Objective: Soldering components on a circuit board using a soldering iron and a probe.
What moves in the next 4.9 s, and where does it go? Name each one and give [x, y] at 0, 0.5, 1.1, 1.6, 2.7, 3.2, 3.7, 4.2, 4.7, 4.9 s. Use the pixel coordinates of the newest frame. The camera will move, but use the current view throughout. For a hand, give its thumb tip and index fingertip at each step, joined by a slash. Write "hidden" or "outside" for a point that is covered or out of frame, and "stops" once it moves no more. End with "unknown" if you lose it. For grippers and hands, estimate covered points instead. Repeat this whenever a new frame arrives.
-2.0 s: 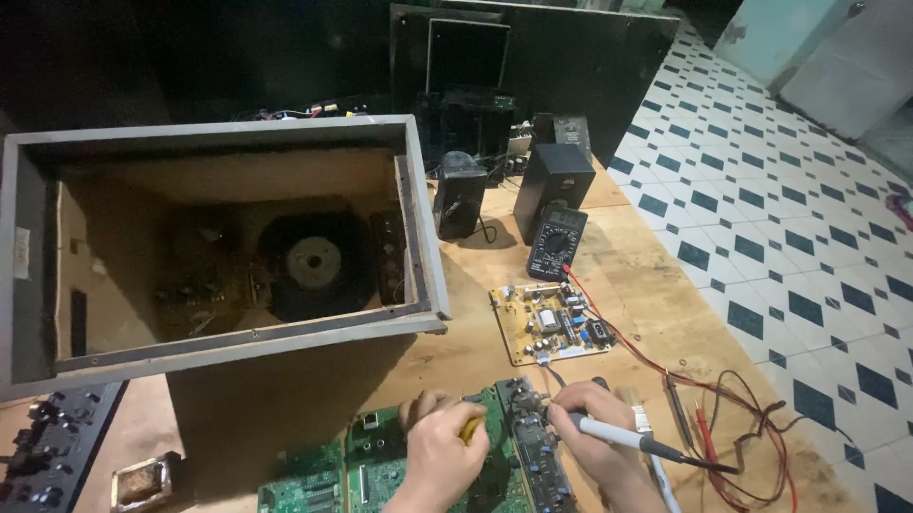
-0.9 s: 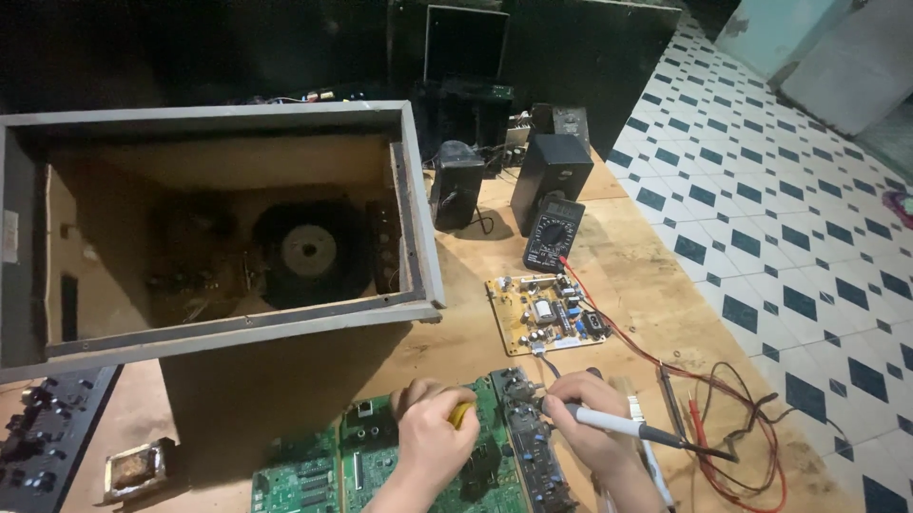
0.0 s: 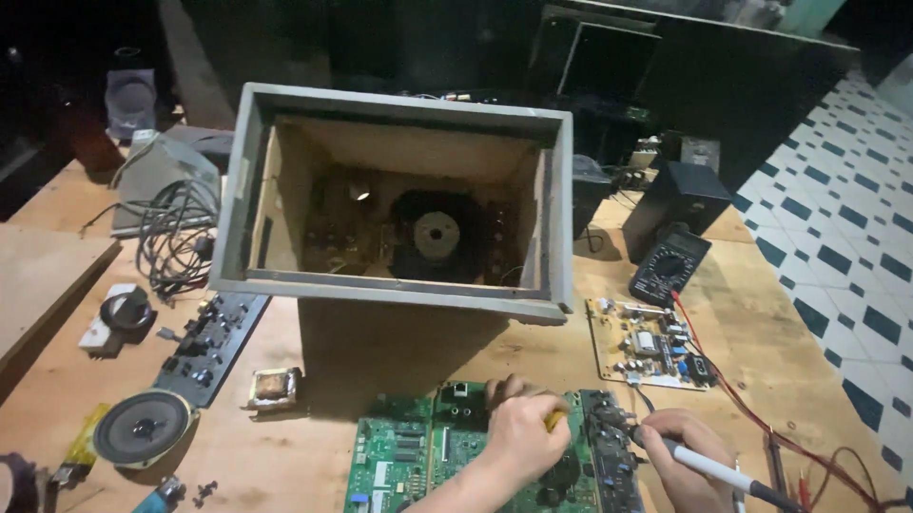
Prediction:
white and gray soldering iron: [708, 466] [706, 465] [735, 473] [728, 464] [739, 467] [741, 467] [749, 471] [738, 467] stops
yellow solder wire spool: [553, 419] [557, 421] [552, 426] [554, 426] [561, 429] [563, 433] [568, 433] [565, 440] hidden hidden
left hand: [560, 419]/[568, 414] [561, 419]/[570, 418] [559, 425]/[567, 419] [562, 423]/[570, 421] [566, 426]/[577, 425] [572, 427]/[580, 430] [577, 425]/[583, 429] [583, 431]/[588, 431] stops
right hand: [643, 425]/[641, 436] [645, 429]/[645, 440] [693, 436]/[675, 450] [680, 428]/[665, 444] [689, 430]/[674, 443] [691, 428]/[678, 446] [698, 430]/[683, 448] [682, 426]/[683, 448] stops

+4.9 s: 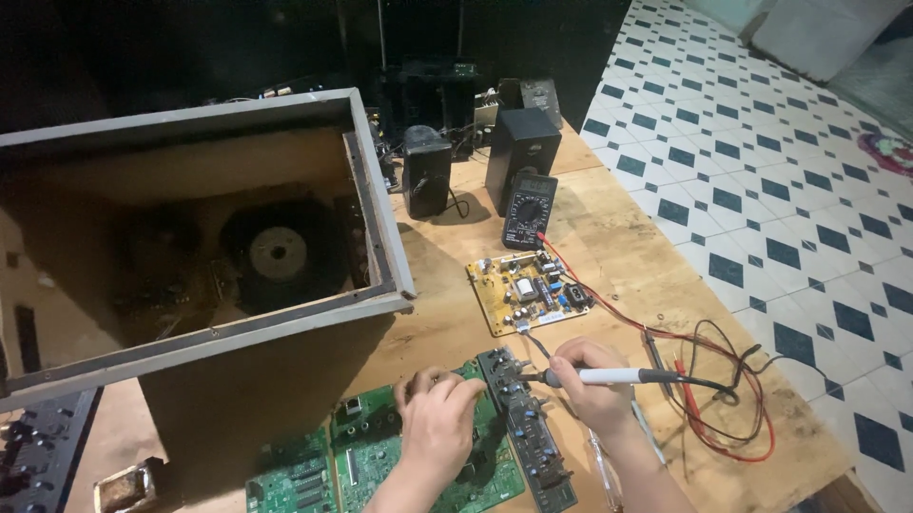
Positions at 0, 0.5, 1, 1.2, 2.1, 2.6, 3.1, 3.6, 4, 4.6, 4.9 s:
yellow solder wire spool: hidden hidden hidden hidden hidden hidden [480, 399] [479, 408] [487, 412] [500, 417] [497, 426]
left hand: [470, 394]/[483, 390] [476, 392]/[485, 390] [479, 396]/[486, 393] [478, 396]/[485, 389] [478, 395]/[483, 390] [479, 396]/[487, 394] [483, 399]/[491, 394] [482, 407]/[493, 404] [498, 418]/[504, 421] [498, 413]/[506, 432] [499, 417]/[512, 429]

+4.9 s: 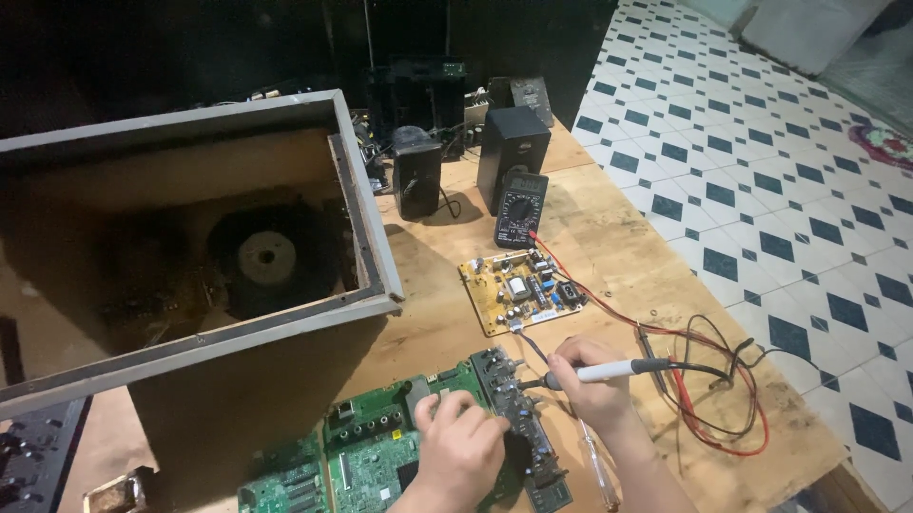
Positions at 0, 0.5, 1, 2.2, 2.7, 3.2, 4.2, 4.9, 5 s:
yellow solder wire spool: [490, 427] [487, 441] [480, 435] stops
left hand: [490, 417]/[504, 430] [488, 425]/[495, 427] [485, 424]/[490, 425] stops

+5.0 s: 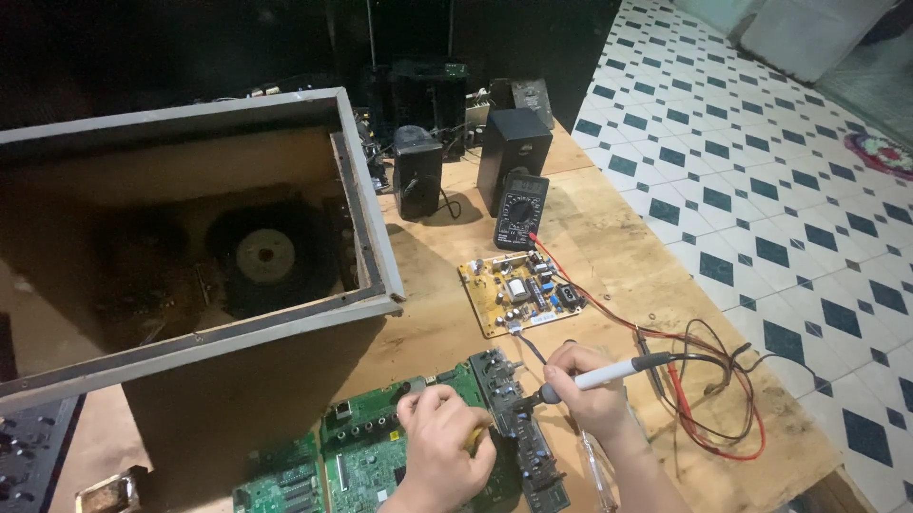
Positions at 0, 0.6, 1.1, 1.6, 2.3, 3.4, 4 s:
white and gray soldering iron: [598, 376] [620, 370] [605, 375] [610, 375] [602, 377] [602, 378] [626, 373]
yellow solder wire spool: [475, 437] [480, 435] hidden hidden hidden [487, 437] [472, 414]
left hand: [481, 431]/[485, 427] [488, 419]/[492, 418] [491, 418]/[501, 420] [487, 417]/[498, 419] [487, 414]/[498, 418] [488, 423]/[493, 423] [470, 404]/[477, 392]
right hand: [545, 367]/[554, 391] [566, 352]/[571, 380] [554, 360]/[561, 382] [561, 359]/[566, 381] [553, 362]/[561, 382] [551, 362]/[560, 386] [577, 350]/[573, 361]

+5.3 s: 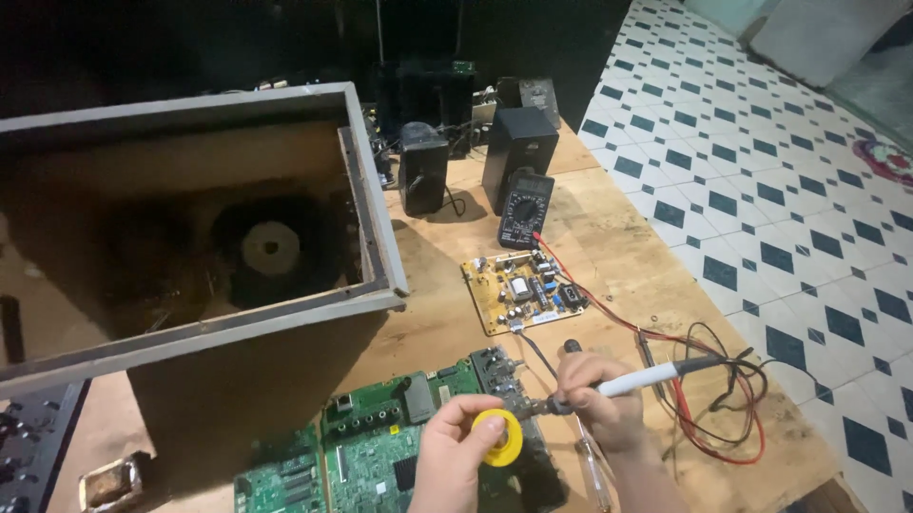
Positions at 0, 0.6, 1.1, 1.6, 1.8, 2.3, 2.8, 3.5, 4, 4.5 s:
white and gray soldering iron: [625, 383] [634, 374] [612, 385] [598, 398] [604, 411] [605, 435] [560, 421] [581, 427] [567, 424] [567, 427]
yellow solder wire spool: [496, 437] [475, 416] [478, 420] [483, 430] [482, 428] [485, 430] [487, 432] [484, 437] stops
left hand: [500, 420]/[502, 406] [483, 410]/[492, 410] [490, 415]/[497, 411] [494, 424]/[501, 420] [493, 420]/[500, 421] [493, 422]/[502, 422] [497, 427]/[504, 420] [491, 430]/[501, 430] [488, 432]/[499, 427] [489, 438]/[497, 436]
right hand: [569, 391]/[566, 393] [607, 362]/[582, 374] [579, 371]/[559, 389] [565, 378]/[555, 399] [565, 387]/[558, 411] [571, 419]/[553, 422] [531, 411]/[526, 415] [547, 415]/[540, 424] [534, 415]/[530, 422] [535, 421]/[530, 428]

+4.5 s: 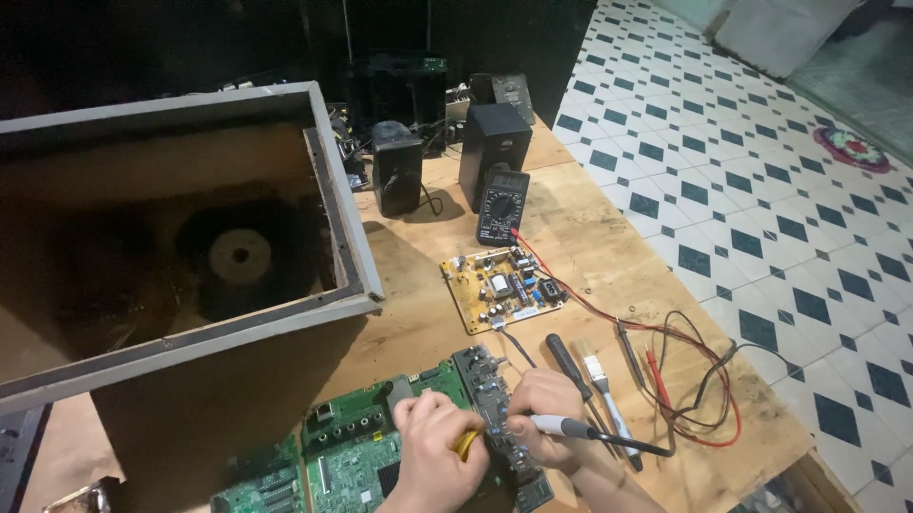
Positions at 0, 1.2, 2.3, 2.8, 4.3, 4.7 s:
white and gray soldering iron: [546, 423] [546, 424] [550, 418] [557, 417] [572, 389] [564, 390]
left hand: [471, 437]/[479, 436] [469, 446]/[476, 444] [473, 441]/[482, 444] [471, 448]/[480, 444] [468, 456]/[481, 456] [467, 451]/[473, 448]
right hand: [513, 419]/[510, 426] [516, 426]/[511, 429] [520, 420]/[519, 427] [526, 420]/[522, 425] [545, 391]/[526, 411] [534, 394]/[521, 412]

